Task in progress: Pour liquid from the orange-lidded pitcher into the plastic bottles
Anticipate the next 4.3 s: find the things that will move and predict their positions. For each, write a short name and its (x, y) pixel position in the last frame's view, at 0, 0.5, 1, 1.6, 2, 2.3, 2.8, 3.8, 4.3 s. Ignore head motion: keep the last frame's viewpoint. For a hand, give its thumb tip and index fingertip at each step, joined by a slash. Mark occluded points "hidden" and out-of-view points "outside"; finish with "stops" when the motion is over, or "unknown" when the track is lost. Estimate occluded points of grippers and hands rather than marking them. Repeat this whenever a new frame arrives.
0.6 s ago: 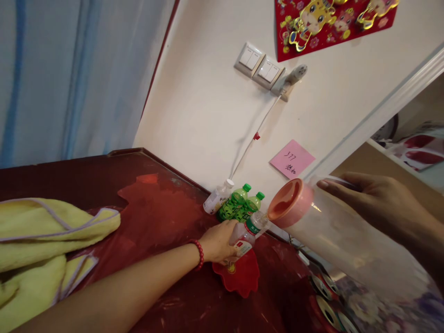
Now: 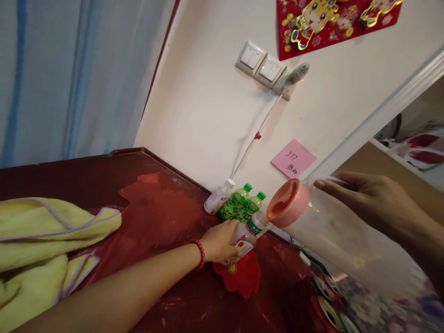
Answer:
clear pitcher with orange lid: hidden hidden (402, 304) outside (358, 327) stops
clear plastic bottle with red, white and green label: (246, 237) (245, 235) (242, 235) (248, 229) (254, 225) (243, 224) (227, 234) (232, 243) (232, 245)
white bottle cap: hidden hidden outside outside outside outside (262, 321) (277, 257) (282, 256)
left hand: (240, 255)/(240, 231) (238, 250)/(242, 230) (240, 247)/(243, 225) (253, 244)/(249, 218) (261, 243)/(253, 215) (248, 246)/(241, 214) (229, 252)/(231, 219) (228, 266)/(240, 232) (231, 272)/(237, 236)

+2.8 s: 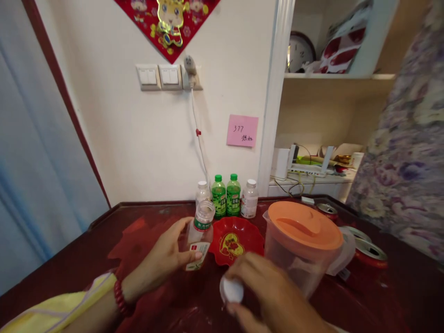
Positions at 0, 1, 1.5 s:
white bottle cap: (232, 290) (223, 233) (222, 232)
left hand: (203, 251)/(201, 220) (203, 263)/(207, 228) (205, 266)/(209, 232)
right hand: (235, 308)/(225, 287) (216, 242)/(219, 231) (233, 241)/(212, 223)

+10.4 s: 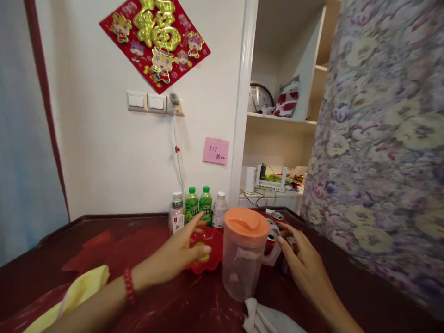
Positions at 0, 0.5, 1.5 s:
clear pitcher with orange lid: (243, 253) (247, 253) (204, 224)
left hand: (210, 245)/(204, 212) (239, 248)/(235, 215) (190, 277)/(202, 268)
right hand: (279, 236)/(277, 224) (278, 233)/(273, 227) (222, 218)/(222, 214)

